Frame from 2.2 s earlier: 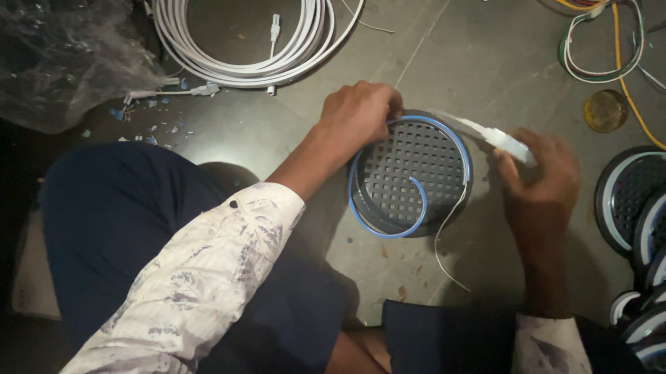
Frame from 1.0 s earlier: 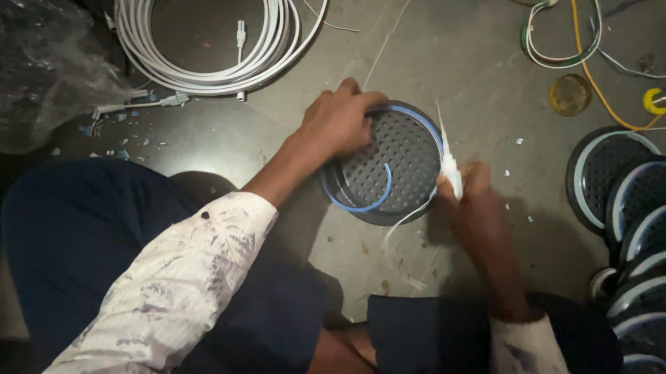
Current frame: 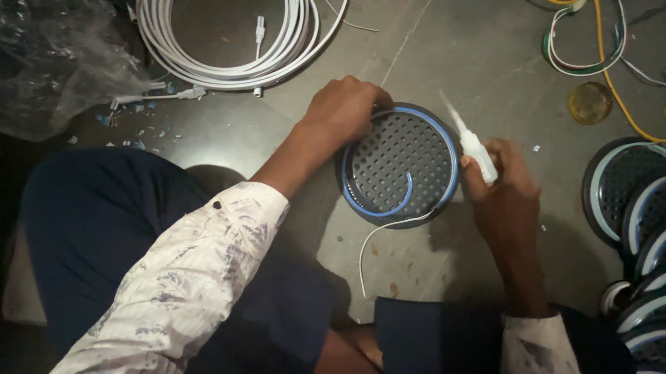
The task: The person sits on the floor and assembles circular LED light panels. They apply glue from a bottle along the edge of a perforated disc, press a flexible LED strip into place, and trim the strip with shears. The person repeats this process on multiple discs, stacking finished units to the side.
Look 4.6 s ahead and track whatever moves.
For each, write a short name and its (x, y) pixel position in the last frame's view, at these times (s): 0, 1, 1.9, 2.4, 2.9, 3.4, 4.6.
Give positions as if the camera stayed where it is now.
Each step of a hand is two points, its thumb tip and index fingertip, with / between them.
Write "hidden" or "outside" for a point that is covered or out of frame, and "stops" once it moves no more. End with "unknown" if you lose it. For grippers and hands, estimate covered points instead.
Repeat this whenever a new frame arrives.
white glue bottle: (477, 154) (466, 129) (501, 141) (493, 144) (476, 153) (477, 173) (470, 135)
left hand: (363, 123)/(390, 105) (370, 126)/(389, 109) (369, 129)/(388, 106) (366, 128)/(388, 106) (351, 143)/(345, 129) (370, 113)/(384, 105) (377, 111)/(388, 112)
right hand: (467, 159)/(487, 147) (466, 145)/(473, 127) (493, 148)/(505, 140) (483, 150)/(500, 144) (469, 157)/(485, 151) (469, 179)/(488, 173) (468, 146)/(477, 133)

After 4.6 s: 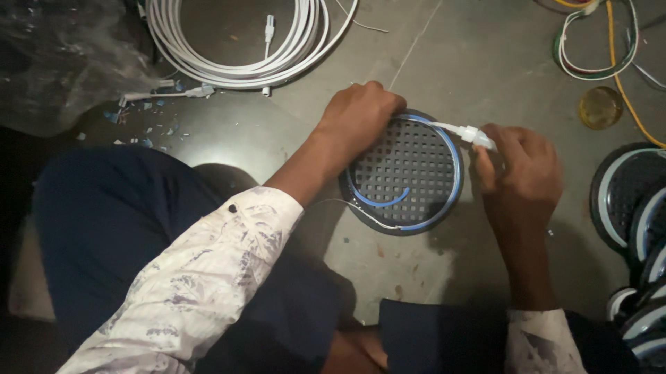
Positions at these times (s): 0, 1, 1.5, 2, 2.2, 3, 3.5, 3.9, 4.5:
white glue bottle: (481, 138) (514, 143) (516, 135) (515, 134) stops
left hand: (385, 112)/(396, 114) (383, 112)/(395, 112) (380, 123)/(401, 106) (379, 118)/(399, 105) (375, 119)/(397, 104) (378, 110)/(402, 98) (365, 114)/(362, 107) (386, 111)/(386, 101) (372, 127)/(398, 101)
right hand: (479, 149)/(488, 136) (507, 150)/(522, 138) (509, 142)/(526, 133) (504, 147)/(522, 132) (503, 156)/(524, 157) (464, 175)/(479, 184) (468, 170)/(478, 176) (448, 194)/(459, 215) (454, 158)/(453, 129)

